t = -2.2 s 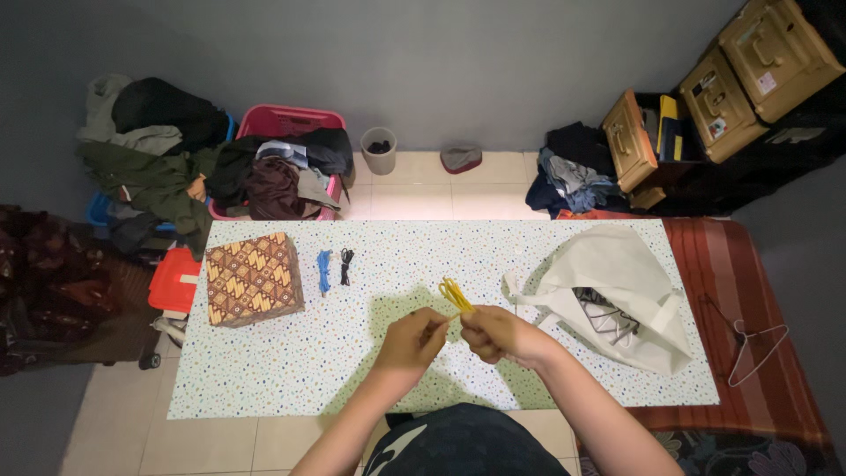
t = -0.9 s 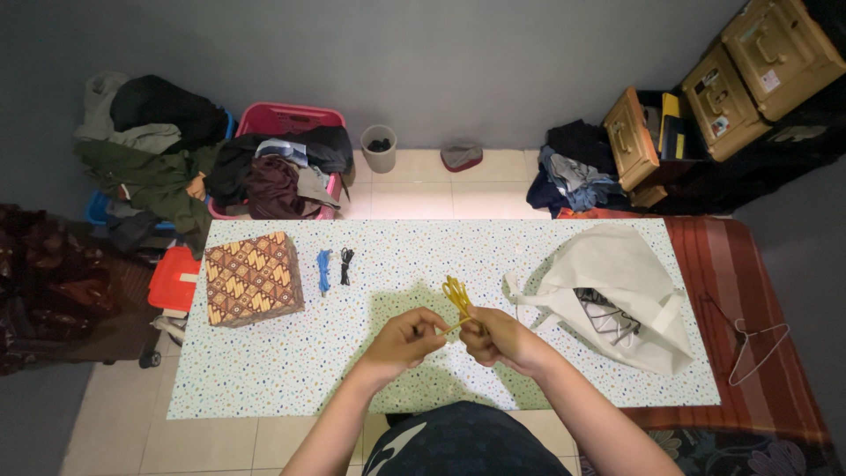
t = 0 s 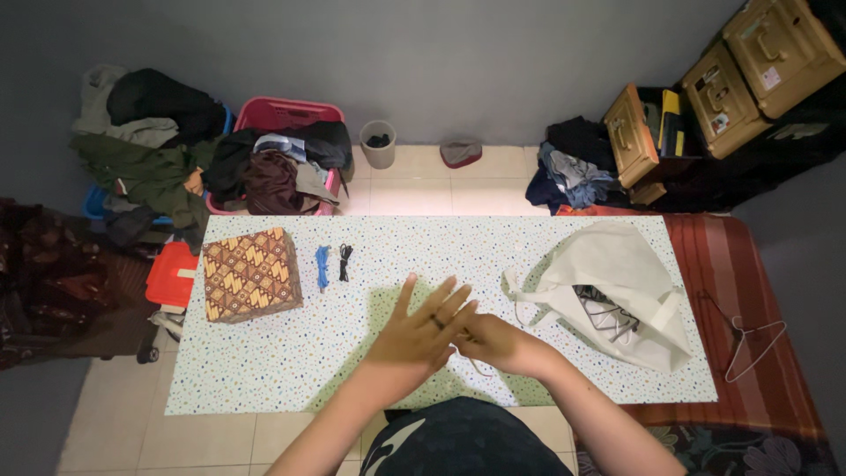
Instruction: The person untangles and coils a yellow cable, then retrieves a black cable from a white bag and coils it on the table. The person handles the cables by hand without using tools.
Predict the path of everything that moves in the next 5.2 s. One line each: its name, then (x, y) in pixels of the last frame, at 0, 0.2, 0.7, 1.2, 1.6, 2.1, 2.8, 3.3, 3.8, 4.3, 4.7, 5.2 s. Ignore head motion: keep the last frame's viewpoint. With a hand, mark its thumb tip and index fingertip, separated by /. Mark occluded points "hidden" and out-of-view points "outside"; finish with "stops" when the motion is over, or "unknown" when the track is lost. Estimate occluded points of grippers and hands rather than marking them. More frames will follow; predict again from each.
yellow cable: (462, 334) (461, 341) (458, 326) (462, 325) (458, 331) (459, 332) (457, 315) (456, 327) (461, 351) (460, 365) (464, 358) (453, 337)
left hand: (448, 349)/(467, 306) (437, 344)/(456, 307) (432, 336)/(439, 324) (444, 343)/(439, 330) (443, 344)/(454, 338) (436, 342)/(443, 334) (450, 319)/(450, 321) (450, 333)/(452, 333) (448, 355)/(456, 357) (450, 375)/(447, 371) (449, 362)/(443, 363) (449, 341)/(445, 343)
right hand: (459, 347)/(459, 342) (463, 356)/(457, 344) (469, 328)/(451, 326) (459, 338)/(462, 330) (461, 344)/(462, 334) (469, 321)/(475, 325) (459, 337)/(461, 327) (458, 343)/(449, 340) (458, 357)/(458, 359) (458, 357)/(472, 357) (455, 357)/(467, 354) (462, 346)/(475, 337)

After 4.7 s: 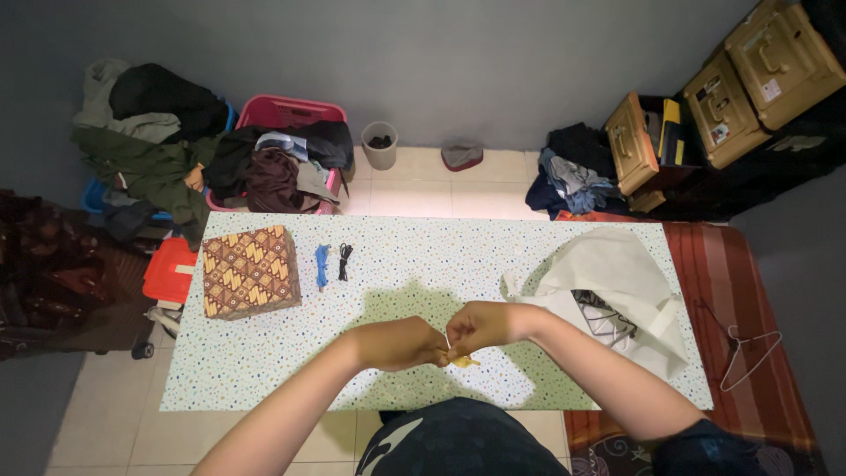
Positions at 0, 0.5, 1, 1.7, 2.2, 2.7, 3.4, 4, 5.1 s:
yellow cable: (460, 360) (449, 338) (441, 304) (455, 296) (456, 323) (460, 334) (467, 307) (468, 316) (480, 299)
left hand: (445, 364)/(438, 364) (445, 343)/(441, 344) (440, 309)/(443, 312) (445, 303)/(448, 308) (444, 325)/(442, 342) (447, 331)/(443, 355) (444, 331)/(449, 304) (447, 315)/(447, 343) (458, 332)/(461, 302)
right hand: (451, 359)/(463, 356) (458, 347)/(472, 339) (448, 311)/(457, 308) (455, 313)/(456, 325) (450, 338)/(451, 331) (459, 351)/(460, 346) (472, 312)/(470, 327) (471, 328)/(465, 334) (479, 306)/(468, 306)

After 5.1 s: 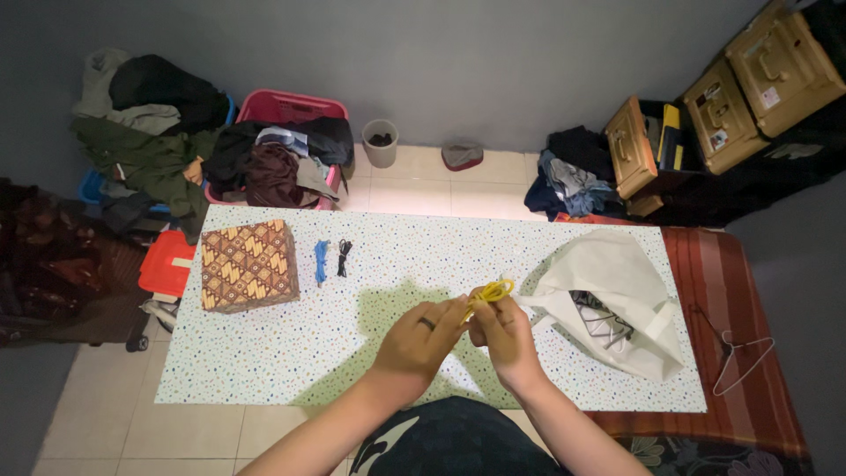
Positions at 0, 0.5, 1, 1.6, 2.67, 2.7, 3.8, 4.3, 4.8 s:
yellow cable: (481, 296) (479, 308) (483, 307) (474, 300) (474, 298) (474, 298) (476, 303) (475, 315) (476, 298)
left hand: (459, 329)/(464, 299) (443, 309)/(455, 283) (471, 347)/(467, 310) (454, 319)/(454, 304) (466, 335)/(453, 303) (466, 338)/(450, 300) (451, 322)/(455, 306) (445, 318)/(454, 313) (455, 328)/(454, 295)
right hand: (480, 303)/(468, 303) (481, 321)/(467, 298) (480, 310)/(479, 307) (477, 313)/(469, 309) (473, 304)/(467, 306) (473, 302)/(467, 307) (473, 315)/(462, 300) (469, 329)/(474, 313) (468, 301)/(473, 319)

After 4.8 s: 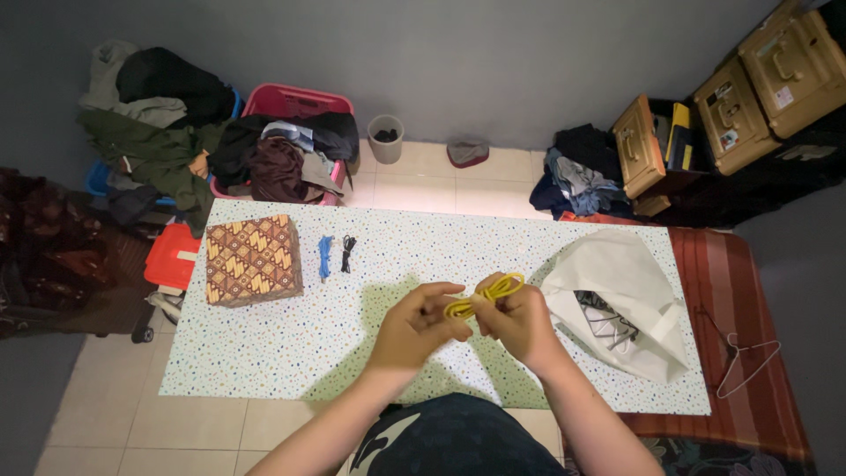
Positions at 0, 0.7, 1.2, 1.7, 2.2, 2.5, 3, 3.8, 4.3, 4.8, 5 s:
yellow cable: (482, 296) (486, 310) (491, 325) (479, 314) (458, 318) (438, 310) (441, 320) (446, 315) (458, 326) (460, 311) (460, 307)
left hand: (461, 326)/(460, 293) (468, 332)/(465, 322) (470, 337)/(470, 333) (469, 337)/(474, 296) (456, 329)/(475, 300) (450, 311)/(458, 322) (452, 323)/(449, 340) (437, 296)/(462, 289) (451, 315)/(461, 294) (457, 315)/(455, 304) (454, 312)/(451, 303)
right hand: (474, 298)/(478, 317) (479, 318)/(476, 321) (487, 339)/(486, 331) (474, 325)/(488, 345) (465, 339)/(469, 342) (451, 349)/(454, 342) (457, 364)/(469, 357) (452, 327)/(459, 320) (468, 333)/(469, 340) (480, 308)/(466, 306) (470, 319)/(468, 303)

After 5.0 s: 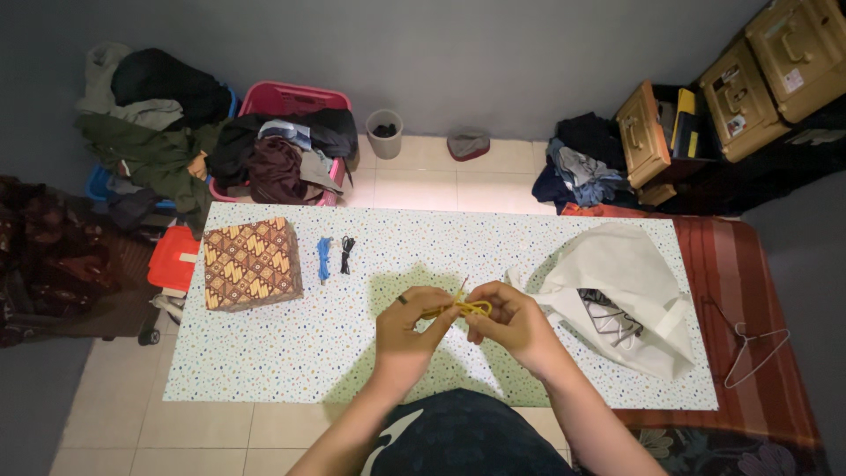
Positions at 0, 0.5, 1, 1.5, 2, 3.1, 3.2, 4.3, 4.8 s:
yellow cable: (460, 307) (456, 304) (463, 307) (468, 305) (474, 307) (469, 308) (463, 309) (474, 332) (482, 319)
left hand: (453, 312)/(450, 302) (452, 308)/(450, 293) (457, 317)/(455, 303) (459, 319)/(460, 308) (466, 321)/(465, 305) (468, 322)/(468, 305) (466, 319)/(464, 292) (472, 338)/(473, 327) (469, 334)/(471, 321)
right hand: (470, 318)/(468, 302) (477, 312)/(472, 304) (479, 309)/(472, 302) (483, 309)/(472, 305) (480, 314)/(473, 301) (480, 310)/(485, 304) (476, 311)/(485, 301) (485, 316)/(482, 315) (493, 311)/(487, 334)

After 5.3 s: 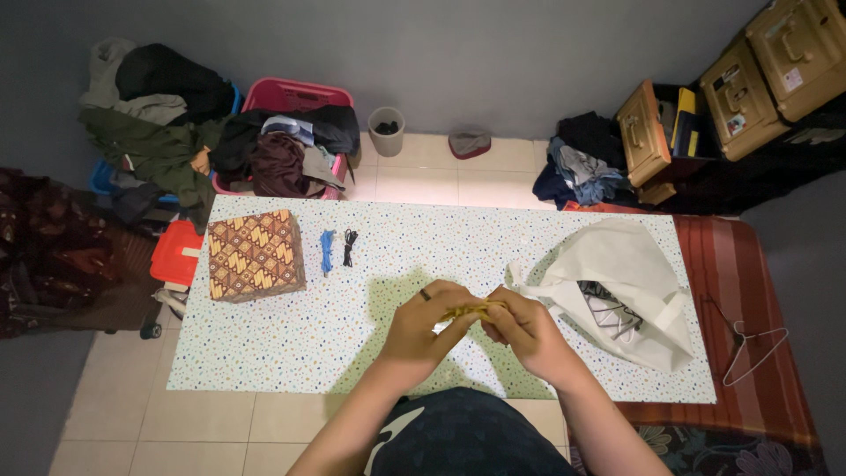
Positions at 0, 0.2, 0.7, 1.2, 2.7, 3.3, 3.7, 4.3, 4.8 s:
yellow cable: (472, 309) (470, 307) (466, 303) (477, 303) (484, 345) (462, 312) (465, 316) (470, 332) (482, 337)
left hand: (475, 320)/(478, 301) (469, 321)/(474, 293) (464, 317)/(468, 293) (468, 319)/(471, 303) (475, 358)/(485, 343) (461, 314)/(459, 308) (460, 314)/(462, 311) (467, 343)/(475, 333) (475, 348)/(465, 357)
right hand: (490, 308)/(483, 323) (493, 304)/(482, 315) (492, 296)/(475, 311) (492, 299)/(497, 331) (490, 308)/(497, 335) (472, 336)/(486, 283) (470, 348)/(472, 298) (484, 346)/(486, 340) (481, 365)/(500, 346)

